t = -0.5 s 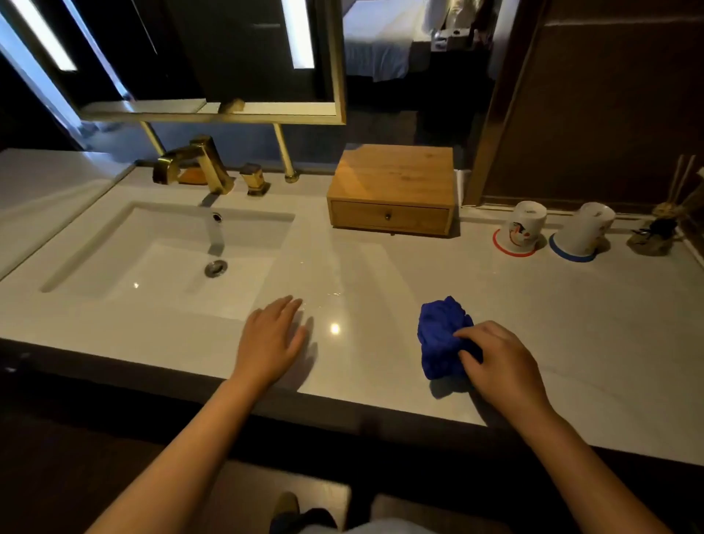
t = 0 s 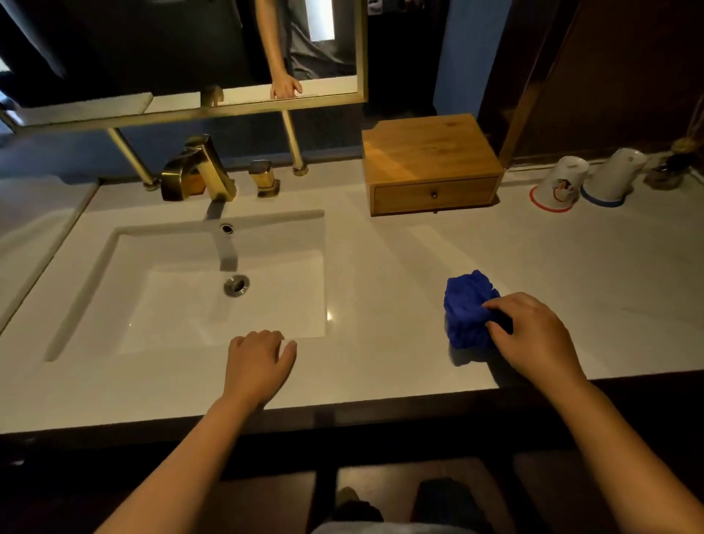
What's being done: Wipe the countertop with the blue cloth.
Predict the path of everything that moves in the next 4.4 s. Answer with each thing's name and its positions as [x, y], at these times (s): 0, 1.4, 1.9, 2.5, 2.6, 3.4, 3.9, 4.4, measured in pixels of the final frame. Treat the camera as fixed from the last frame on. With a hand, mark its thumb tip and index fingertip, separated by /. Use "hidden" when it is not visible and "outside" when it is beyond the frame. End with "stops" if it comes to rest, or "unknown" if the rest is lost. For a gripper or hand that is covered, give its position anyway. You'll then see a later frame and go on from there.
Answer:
blue cloth: [471, 312] [342, 303] [378, 318] [403, 266] [370, 269] [398, 328] [345, 292] [326, 281]
right hand: [491, 321]/[484, 301] [312, 309]/[314, 276] [347, 321]/[357, 292] [372, 261]/[391, 237] [343, 265]/[353, 241] [362, 336]/[371, 303] [316, 292]/[320, 266] [325, 293]/[323, 287]

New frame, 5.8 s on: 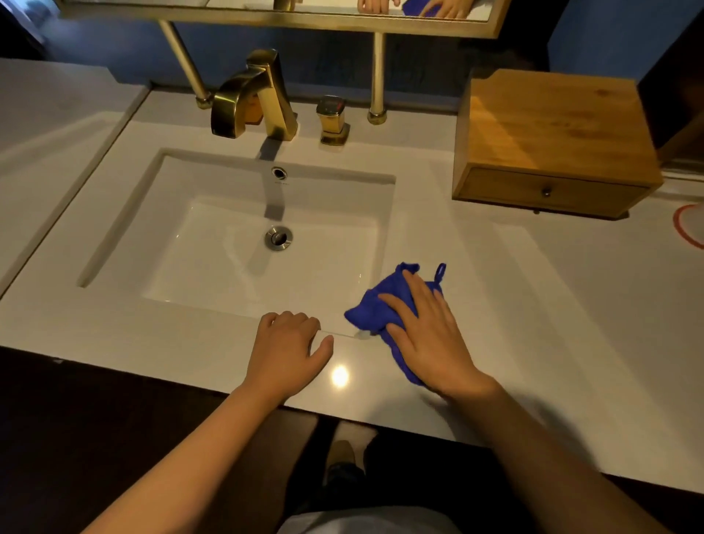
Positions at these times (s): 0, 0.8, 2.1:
blue cloth: [398, 316] [392, 296] outside
left hand: [328, 333]/[316, 340] [356, 340]/[353, 303] [517, 381]/[481, 321]
right hand: [391, 320]/[385, 293] [387, 292]/[392, 269] outside

